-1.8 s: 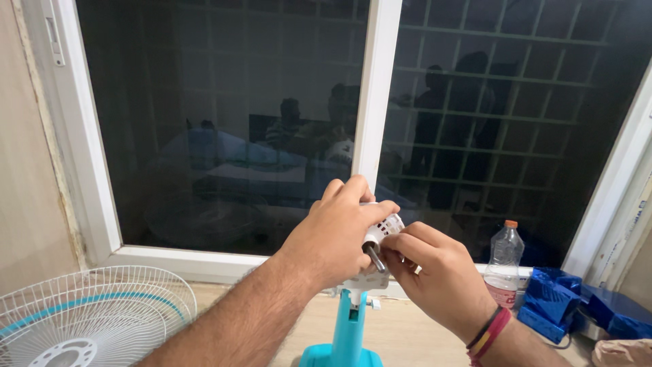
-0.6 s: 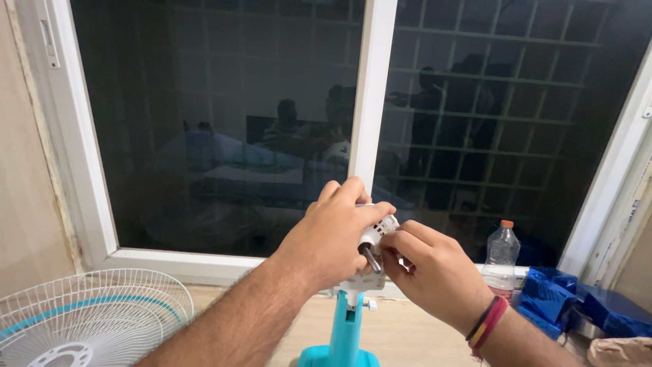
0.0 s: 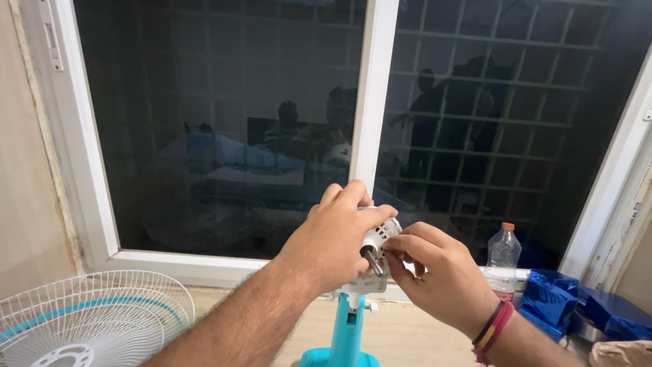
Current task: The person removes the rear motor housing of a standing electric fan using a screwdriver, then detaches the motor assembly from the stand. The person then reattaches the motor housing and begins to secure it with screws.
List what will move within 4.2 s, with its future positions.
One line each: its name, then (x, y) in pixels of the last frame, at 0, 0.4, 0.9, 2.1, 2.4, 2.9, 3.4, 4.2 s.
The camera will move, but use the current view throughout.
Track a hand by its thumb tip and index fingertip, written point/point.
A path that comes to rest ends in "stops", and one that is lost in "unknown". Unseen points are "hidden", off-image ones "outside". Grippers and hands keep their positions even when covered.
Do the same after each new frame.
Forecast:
right hand: (389, 261)/(387, 249) (386, 259)/(384, 249) (384, 259)/(382, 246) (382, 261)/(385, 251) (381, 263)/(394, 260) (382, 263)/(390, 256) (385, 261)/(389, 253) (408, 257)/(395, 264)

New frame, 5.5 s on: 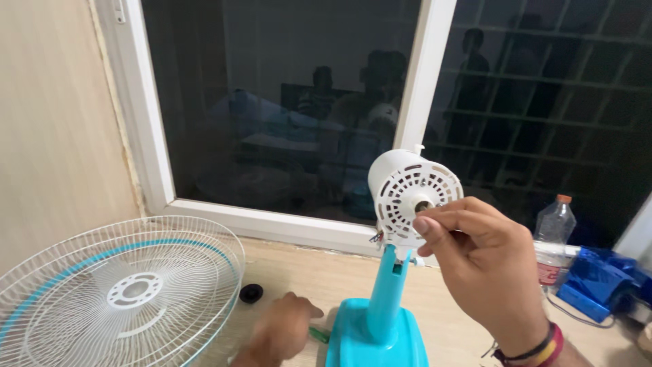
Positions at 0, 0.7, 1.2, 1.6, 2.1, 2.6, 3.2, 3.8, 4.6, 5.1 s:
green-handled screwdriver: (318, 334) (356, 196) (438, 204) (446, 201) (491, 230) (481, 230) (478, 223) (479, 225) (455, 212) (450, 207)
left hand: (304, 321)/(321, 312) (359, 208)/(352, 193) (444, 212)/(429, 162) (442, 215)/(430, 149) (443, 208)/(422, 154) (436, 208)/(416, 155) (433, 210)/(415, 155) (433, 211)/(414, 156) (442, 211)/(412, 152) (447, 227)/(413, 154)
right hand: (421, 225)/(417, 219) (427, 224)/(428, 206) (455, 199)/(437, 208) (468, 195)/(451, 206) (483, 236)/(496, 229) (472, 238)/(483, 230) (472, 231)/(478, 220) (468, 233)/(475, 218) (462, 238)/(484, 225) (458, 229)/(475, 211)

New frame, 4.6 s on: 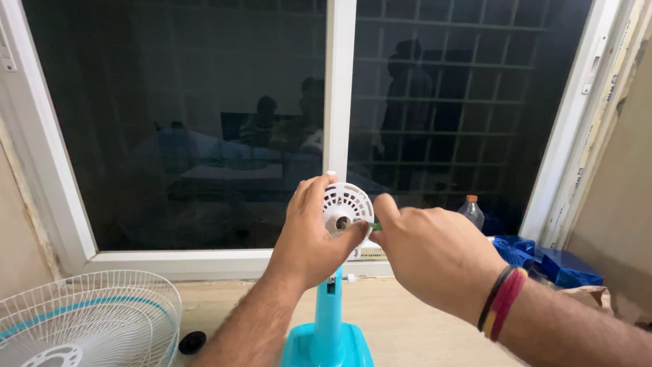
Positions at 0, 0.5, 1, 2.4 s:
left hand: (365, 227)/(333, 177) (370, 241)/(334, 179) (365, 248)/(337, 179) (368, 252)/(339, 184)
right hand: (384, 249)/(401, 234) (381, 241)/(393, 223) (383, 245)/(392, 227) (399, 249)/(390, 228)

